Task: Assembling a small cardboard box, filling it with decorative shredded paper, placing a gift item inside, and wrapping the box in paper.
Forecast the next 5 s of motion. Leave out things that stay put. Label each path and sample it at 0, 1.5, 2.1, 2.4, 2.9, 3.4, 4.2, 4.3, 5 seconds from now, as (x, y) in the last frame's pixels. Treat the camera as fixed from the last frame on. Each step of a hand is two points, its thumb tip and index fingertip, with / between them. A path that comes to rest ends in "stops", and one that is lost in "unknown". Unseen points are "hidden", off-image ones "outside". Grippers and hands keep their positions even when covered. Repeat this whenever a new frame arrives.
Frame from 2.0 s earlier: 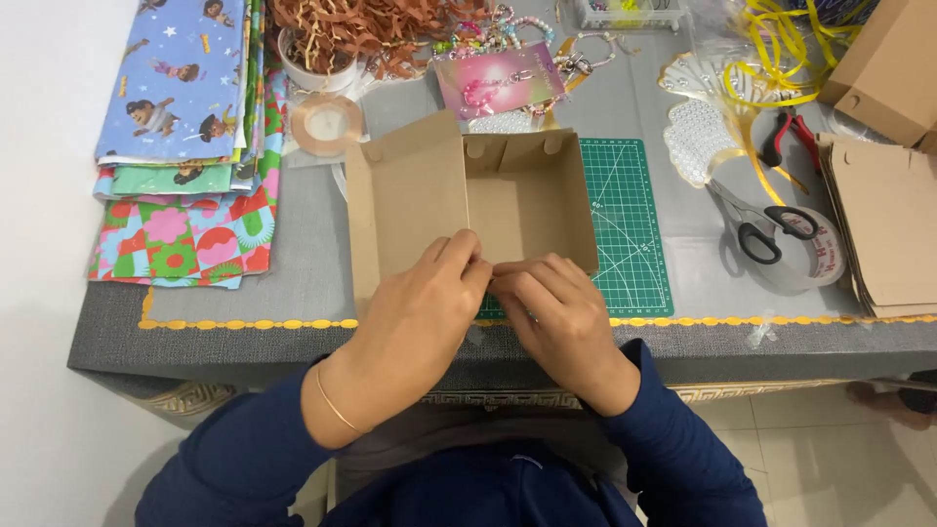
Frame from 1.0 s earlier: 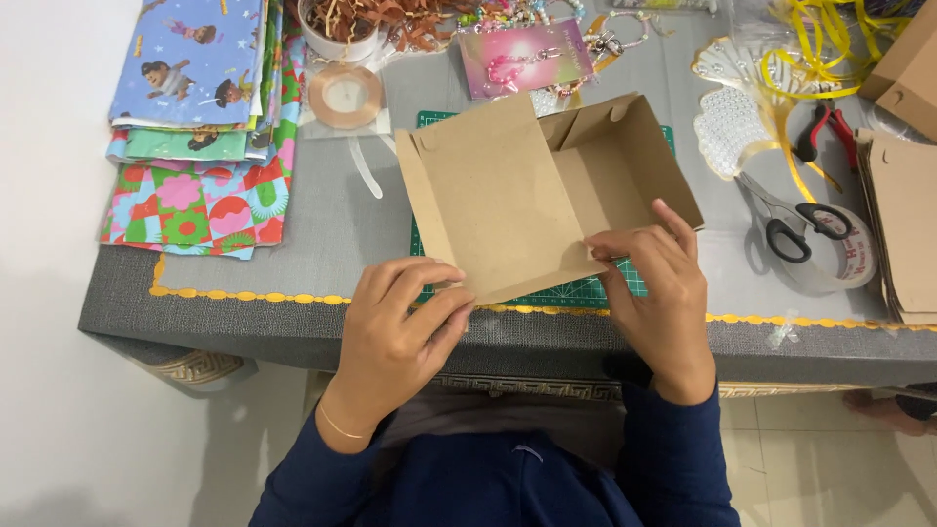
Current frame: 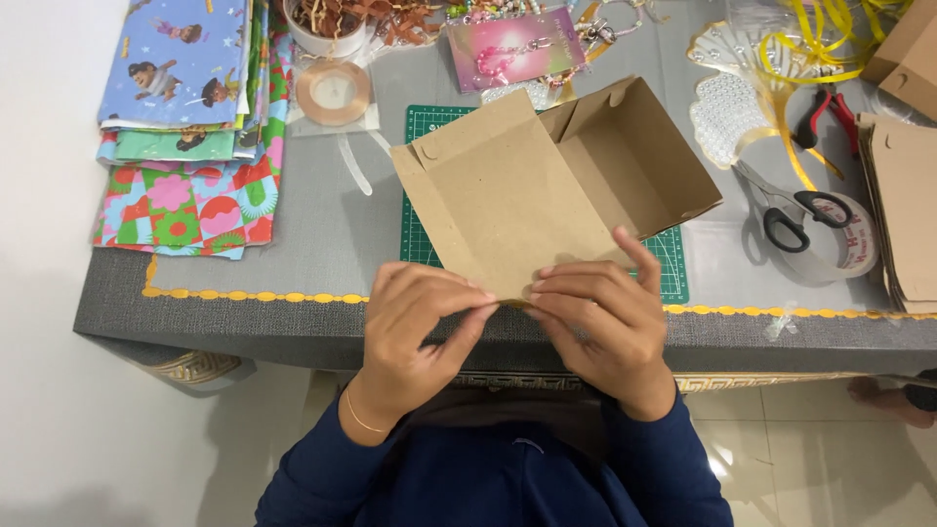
small brown cardboard box with lid: (556, 190) (565, 193) (561, 191) (558, 192) (552, 224) (589, 212) (591, 215) (591, 215) (602, 203)
left hand: (492, 301)/(491, 304) (495, 294)/(505, 312) (485, 298)/(512, 319) (517, 322)/(516, 316) (430, 289)/(427, 295) (579, 330)/(586, 349) (594, 354)/(594, 354) (595, 353)/(593, 354) (609, 344)/(612, 345)
right hand: (527, 299)/(531, 303) (522, 303)/(520, 320) (526, 303)/(522, 318) (532, 306)/(524, 313) (657, 324)/(633, 354) (621, 344)/(619, 342) (615, 338)/(622, 339) (614, 341)/(622, 338) (616, 350)/(624, 339)

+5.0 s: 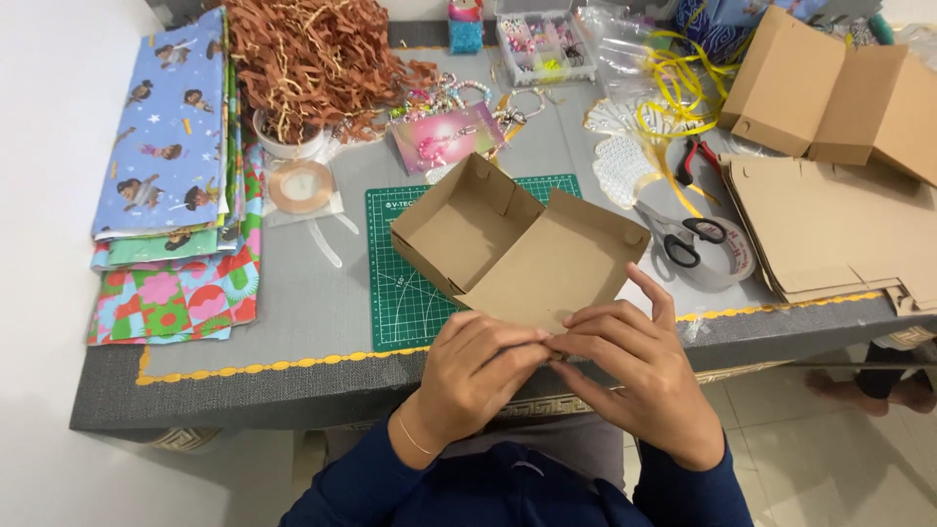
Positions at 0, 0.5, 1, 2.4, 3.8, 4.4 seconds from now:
small brown cardboard box with lid: (518, 246) (523, 239) (528, 228) (494, 223) (486, 221) (385, 171)
left hand: (541, 350)/(544, 351) (554, 335)/(557, 330) (438, 341)/(455, 318) (458, 244)/(422, 207) (413, 183)/(425, 177) (292, 153)/(305, 129)
right hand: (550, 357)/(552, 345) (569, 340)/(576, 338) (669, 200)/(645, 199) (562, 174)/(541, 176) (544, 182)/(538, 172) (522, 162)/(518, 152)

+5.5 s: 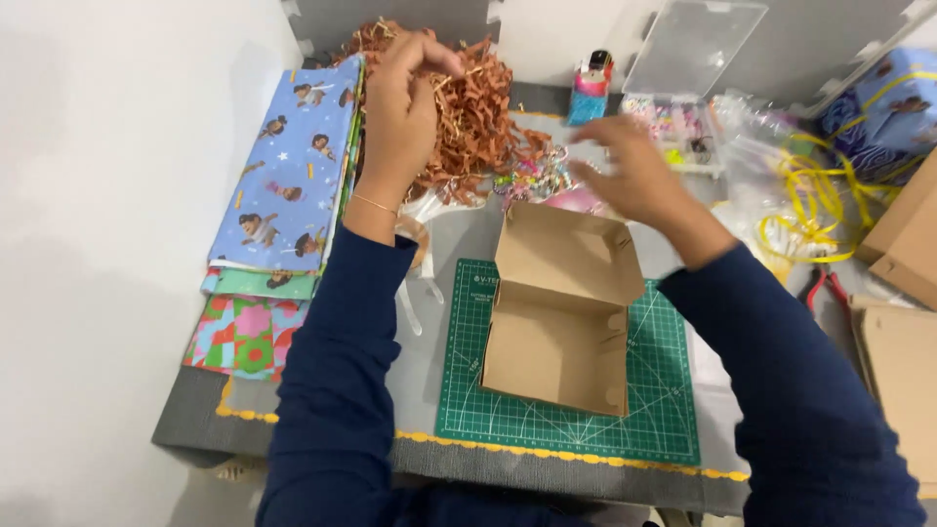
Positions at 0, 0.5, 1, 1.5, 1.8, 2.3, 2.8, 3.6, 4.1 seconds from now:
bunch of brown shredded paper: hidden (469, 138) (500, 130) (704, 256) (709, 328) (530, 344) (532, 353) stops
bunch of brown shredded paper: hidden hidden hidden hidden hidden hidden hidden (421, 141) (467, 131)
left hand: (423, 78)/(457, 79) (466, 185)/(468, 78) (455, 156)/(472, 112) (427, 155)/(462, 124) (434, 157)/(466, 122) (430, 171)/(453, 152) (391, 149)/(394, 120) (387, 167)/(373, 71) (435, 135)/(440, 95)
right hand: (573, 164)/(574, 143) (482, 152)/(473, 145) (510, 127)/(510, 129) (662, 218)/(672, 219) (757, 316)/(753, 311) (581, 350)/(550, 338) (552, 315)/(540, 313) (444, 140)/(417, 144) (482, 120)/(455, 120)

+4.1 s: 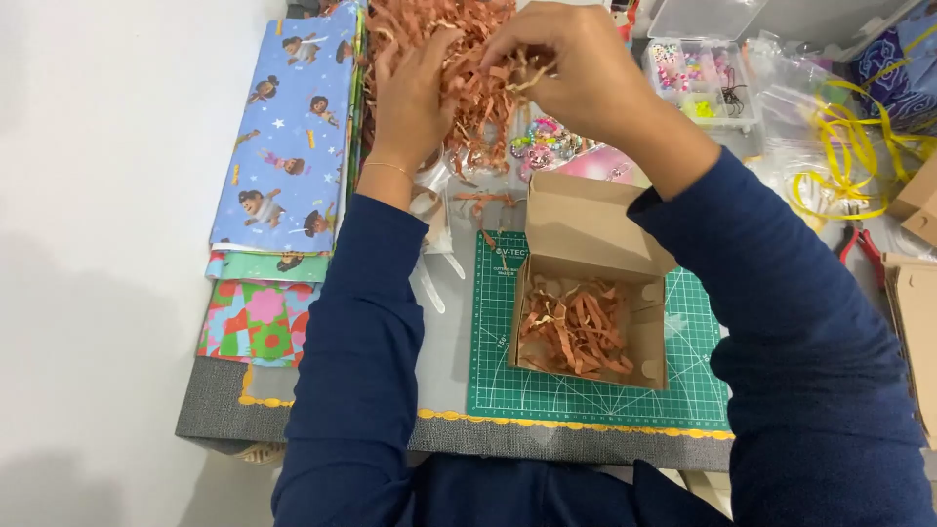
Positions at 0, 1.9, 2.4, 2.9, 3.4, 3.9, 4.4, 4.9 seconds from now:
bunch of brown shredded paper: (501, 81) hidden (615, 317) (624, 306) hidden hidden hidden hidden

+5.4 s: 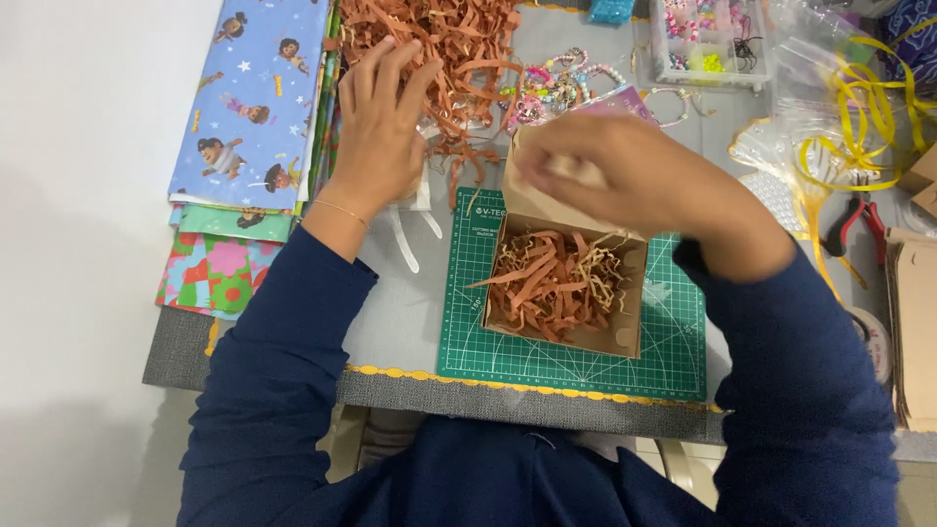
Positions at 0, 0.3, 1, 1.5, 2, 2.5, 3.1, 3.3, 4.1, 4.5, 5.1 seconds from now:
bunch of brown shredded paper: hidden (447, 134) (471, 141) (536, 166) (515, 211) (681, 202) (589, 272) (558, 280) (579, 271) stops
left hand: (408, 128)/(435, 69) (427, 145)/(433, 68) (400, 145)/(417, 120) (409, 105)/(432, 108) (523, 200)/(530, 183) (542, 229)/(566, 212) (539, 295)/(535, 282) (547, 304)/(524, 286) (536, 375)/(550, 343) (558, 311)/(529, 310) (539, 320)/(515, 314)
right hand: (532, 185)/(524, 190) (445, 158)/(440, 157) (561, 138)/(493, 161) (643, 182)/(606, 206) (543, 208)/(503, 195) (702, 176)/(662, 151) (651, 272)/(619, 250) (559, 299)/(556, 269) (572, 225)/(554, 191) (565, 224)/(554, 183) (658, 116)/(662, 120)

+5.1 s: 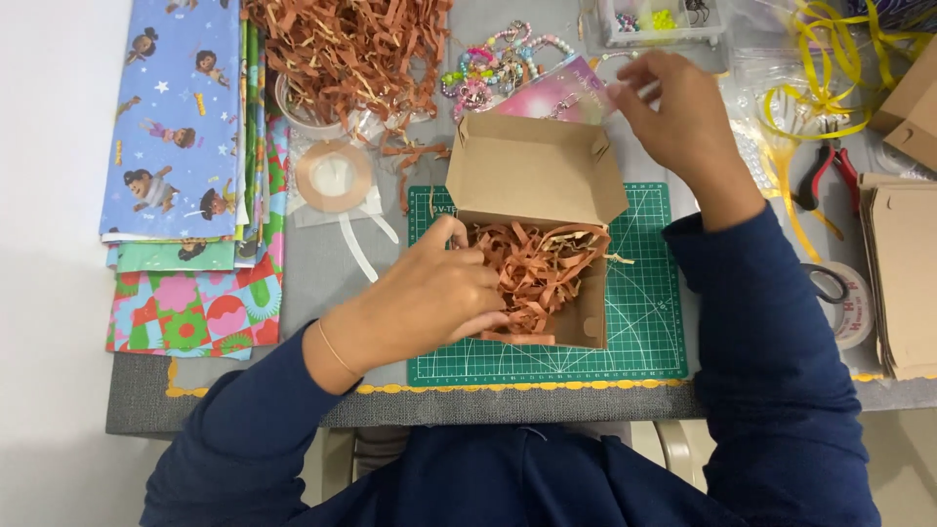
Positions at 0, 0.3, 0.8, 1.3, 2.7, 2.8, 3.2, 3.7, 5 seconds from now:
pink packet with beaded charm: (561, 94) (563, 90) (735, 8) (536, 247) (516, 283) (516, 283) (528, 279) stops
left hand: (506, 321)/(480, 317) (508, 280)/(483, 296) (450, 187)/(470, 227) (454, 190)/(443, 224) (460, 284)/(451, 269) (467, 280)/(450, 270) (465, 265)/(444, 275) (470, 274)/(455, 270) (468, 307)/(448, 265)
right hand: (608, 88)/(614, 91) (608, 90)/(623, 97) outside (534, 152)/(528, 163) (532, 310)/(491, 277) (543, 314)/(498, 275) (563, 338)/(544, 344) (611, 298)/(581, 307) (597, 252)/(593, 242)

